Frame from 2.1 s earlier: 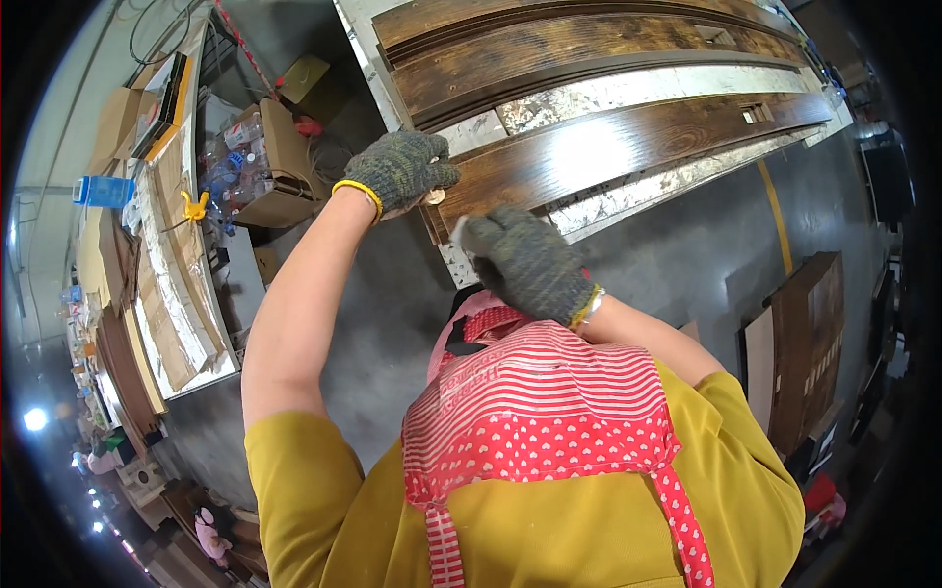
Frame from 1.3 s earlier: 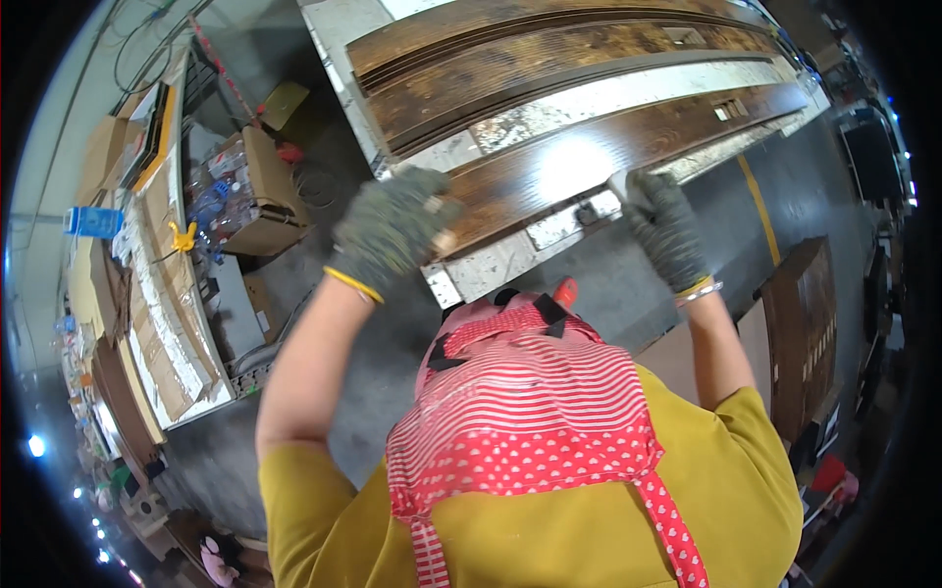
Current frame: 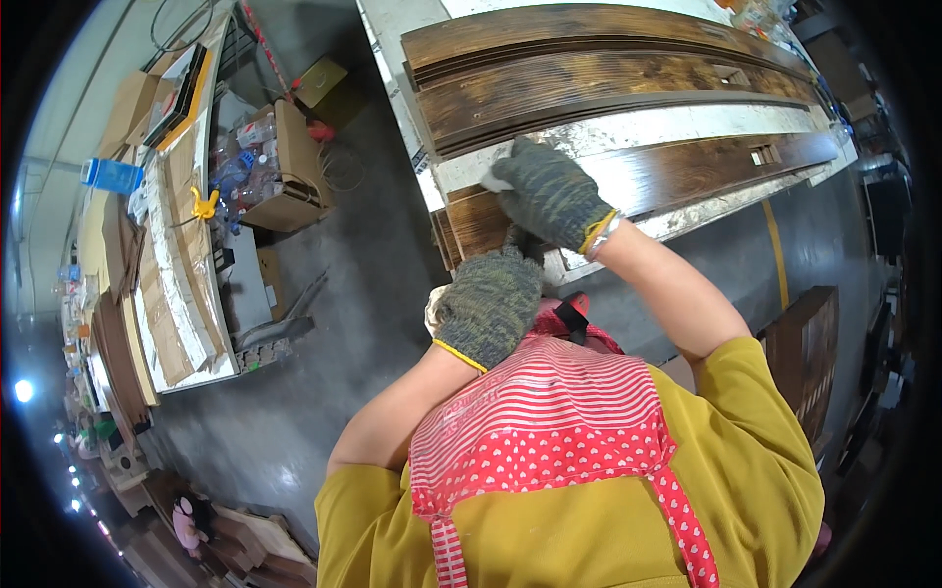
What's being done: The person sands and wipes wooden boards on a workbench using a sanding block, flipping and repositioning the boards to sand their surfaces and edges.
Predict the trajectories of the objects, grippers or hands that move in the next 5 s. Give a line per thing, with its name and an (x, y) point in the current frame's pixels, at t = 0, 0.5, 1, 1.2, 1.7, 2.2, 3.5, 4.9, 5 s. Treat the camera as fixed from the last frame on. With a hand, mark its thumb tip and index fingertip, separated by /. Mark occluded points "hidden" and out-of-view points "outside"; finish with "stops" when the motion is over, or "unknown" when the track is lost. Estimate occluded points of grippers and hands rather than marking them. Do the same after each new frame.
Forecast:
small sanding block: (496, 179) (633, 147) (700, 144) (637, 150) (667, 142) (759, 134) (518, 167) (694, 113) (697, 115)
white wiping cloth: (434, 307) (418, 301) (412, 276) (501, 194) (511, 212) (589, 210) (559, 267) (621, 239) (641, 231)
left hand: (527, 290)/(523, 279) (516, 294)/(516, 270) (523, 272)/(519, 248) (603, 205)/(589, 192) (580, 201)/(570, 197) (641, 212)/(637, 195) (541, 253)/(526, 250) (605, 220)/(591, 208) (626, 213)/(615, 203)
right hand: (500, 197)/(492, 183) (629, 159)/(628, 152) (691, 161)/(701, 153) (643, 162)/(641, 157) (672, 154)/(672, 143) (764, 141)/(761, 131) (534, 160)/(508, 155) (707, 122)/(694, 111) (708, 121)/(695, 110)

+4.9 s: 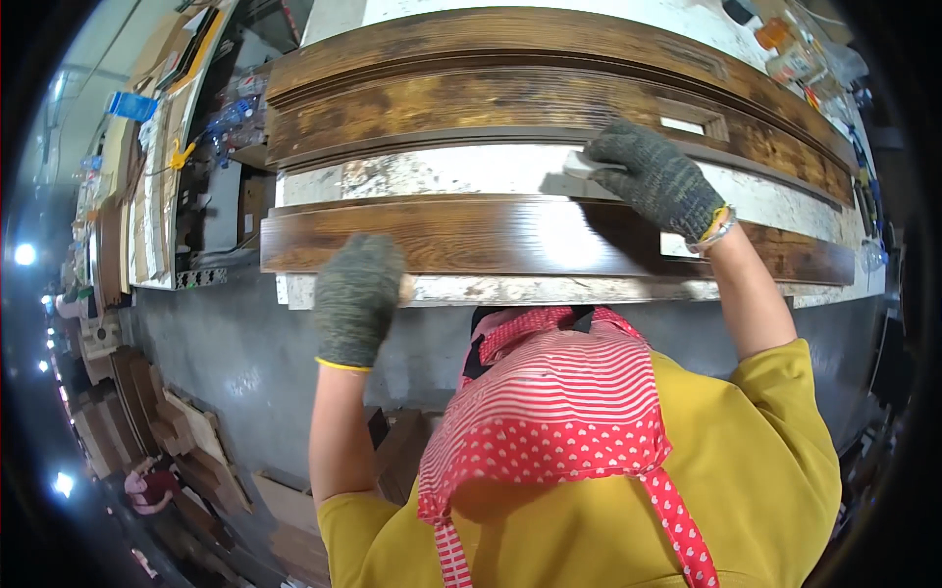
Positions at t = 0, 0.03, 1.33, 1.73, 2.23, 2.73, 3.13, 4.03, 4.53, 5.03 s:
small sanding block: (583, 163) (587, 166) (753, 214) (739, 219) (751, 222) (760, 222) (828, 240) (857, 244) (864, 246) (847, 231)
white wiping cloth: (403, 288) (428, 287) (643, 274) (695, 288) (695, 284) (717, 277) (701, 300) (685, 280) (714, 262) (830, 265)
left hand: (384, 264)/(384, 248) (410, 265)/(409, 250) (657, 244)/(637, 237) (702, 252)/(684, 247) (705, 248)/(684, 244) (722, 263)/(713, 249) (710, 266)/(700, 256) (697, 241)/(678, 242) (726, 231)/(707, 220) (840, 284)/(844, 273)
right hand: (598, 179)/(589, 161) (600, 179)/(591, 159) (757, 224)/(750, 208) (749, 226)/(741, 212) (762, 230)/(757, 214) (770, 232)/(761, 214) (831, 244)/(826, 231) (860, 255)/(858, 241) (867, 253)/(865, 241) (849, 243)/(847, 227)

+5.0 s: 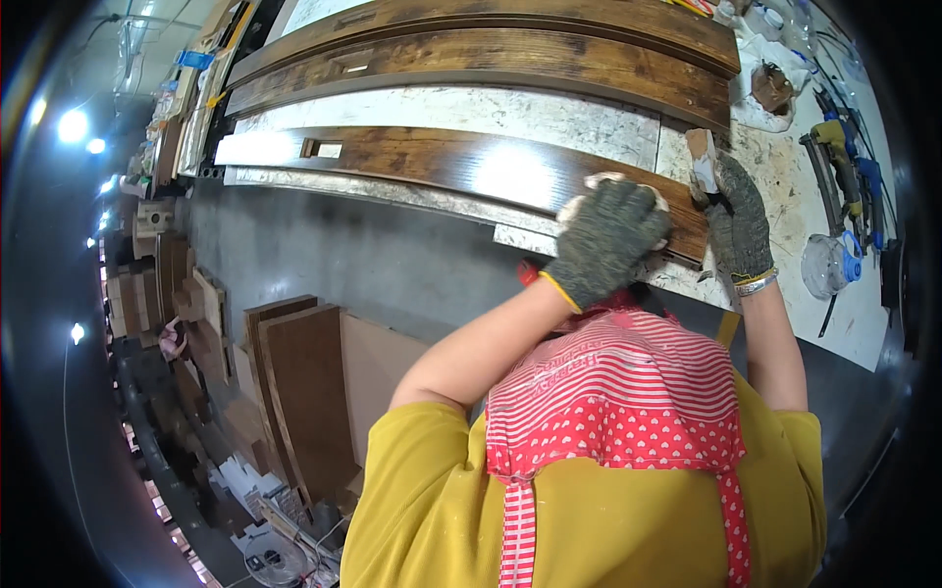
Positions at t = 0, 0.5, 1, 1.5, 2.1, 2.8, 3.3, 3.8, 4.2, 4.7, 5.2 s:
small sanding block: (704, 160) (679, 159) (681, 160) (671, 157) (721, 168) (694, 158) (696, 177) hidden hidden hidden hidden
white wiping cloth: (596, 191) (632, 228) (609, 244) (507, 183) (326, 170) (289, 177) (278, 155) (258, 150) (202, 196) (215, 163) (209, 186)
left hand: (649, 239)/(656, 217) (677, 276)/(696, 256) (670, 287)/(689, 268) (507, 184)/(502, 170) (324, 165)/(315, 161) (290, 175)/(283, 174) (275, 152)/(273, 151) (277, 133)/(277, 133) (212, 163)/(212, 167) (215, 160)/(213, 161) (217, 158)/(214, 159)
right hand: (711, 183)/(707, 156) (697, 168)/(682, 150) (699, 183)/(691, 150) (682, 176)/(686, 154) (727, 186)/(735, 171) (703, 176)/(703, 160) (697, 181)/(716, 178) (712, 203)/(733, 196) (737, 207)/(753, 212) (727, 195)/(741, 204) (713, 197)/(735, 206)

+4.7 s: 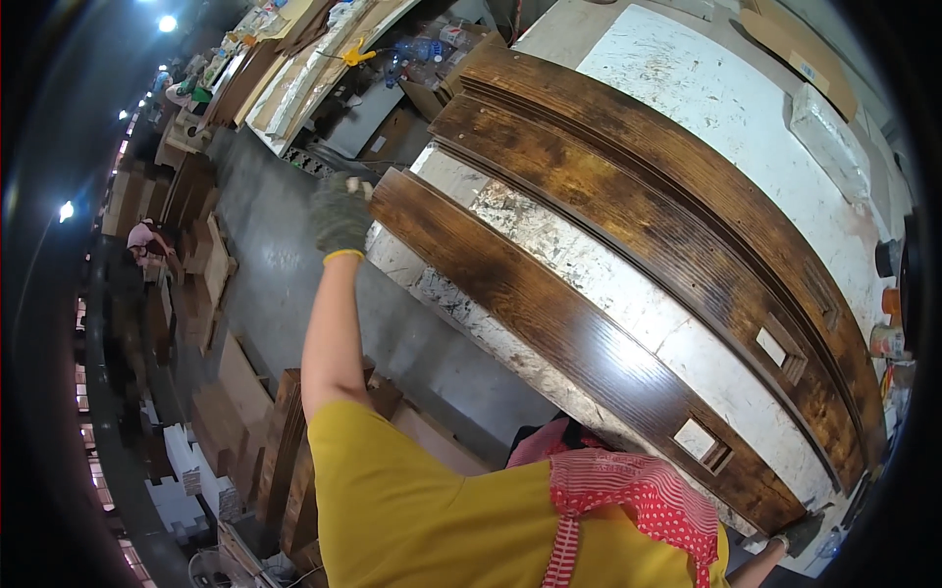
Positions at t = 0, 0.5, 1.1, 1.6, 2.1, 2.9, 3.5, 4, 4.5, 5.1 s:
small sanding block: hidden hidden hidden hidden hidden (814, 489) (822, 492) hidden hidden (718, 571)
white wiping cloth: (358, 188) (323, 217) (357, 204) (405, 178) (386, 167) (700, 399) hidden hidden hidden hidden
long dark wooden board with slot: (670, 413) (670, 413) (670, 413) (665, 413) (652, 410) (801, 541) stops
left hand: (361, 185)/(353, 180) (359, 174)/(349, 170) (367, 202)/(356, 197) (408, 176)/(396, 172) (397, 166)/(385, 166) (707, 395)/(707, 387) (794, 480)/(796, 470) (826, 496)/(828, 494) (833, 488)/(840, 490) (745, 547)/(756, 552)
right hand: (820, 511)/(819, 509) (814, 507)/(816, 507) (807, 516)/(813, 515) (807, 516)/(816, 514) (802, 515)/(813, 510) (813, 499)/(817, 492) (815, 504)/(819, 488) (821, 504)/(817, 498) (824, 505)/(822, 498) (712, 574)/(720, 567)

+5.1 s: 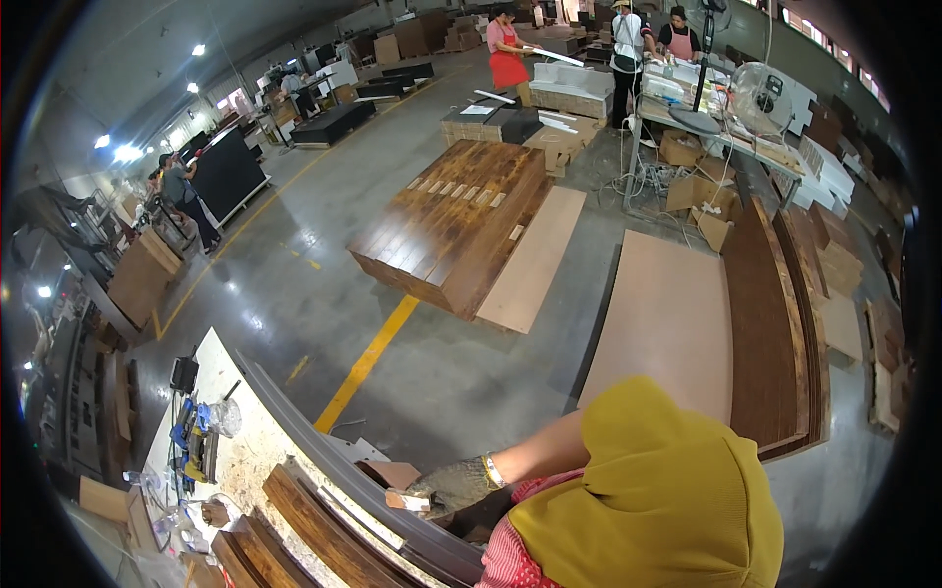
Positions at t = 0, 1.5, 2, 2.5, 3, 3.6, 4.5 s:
small sanding block: (408, 501) (468, 393) (473, 394) (478, 393) (479, 392) (480, 392) (488, 392)
left hand: (387, 528)/(363, 514) (382, 549)/(353, 542) (383, 554)/(353, 550) (385, 559)/(355, 557) (384, 566)/(353, 564) (387, 572)/(356, 571) (388, 580)/(357, 581)
right hand: (416, 501)/(407, 503) (478, 411)/(472, 402) (485, 411)/(472, 402) (490, 411)/(481, 401) (492, 408)/(481, 397) (493, 406)/(482, 397) (499, 408)/(492, 398)

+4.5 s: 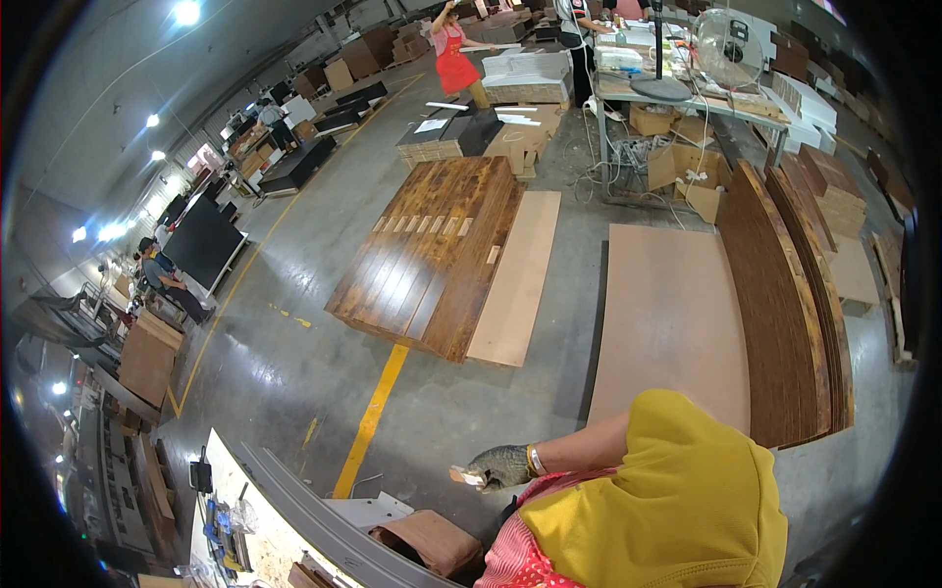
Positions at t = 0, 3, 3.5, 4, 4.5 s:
small sanding block: (468, 476) (472, 487) (452, 525) (430, 551) (438, 545)
right hand: (481, 492)/(474, 481) (488, 499)/(471, 489) (456, 532)/(455, 529) (421, 551)/(438, 554) (457, 558)/(437, 548)

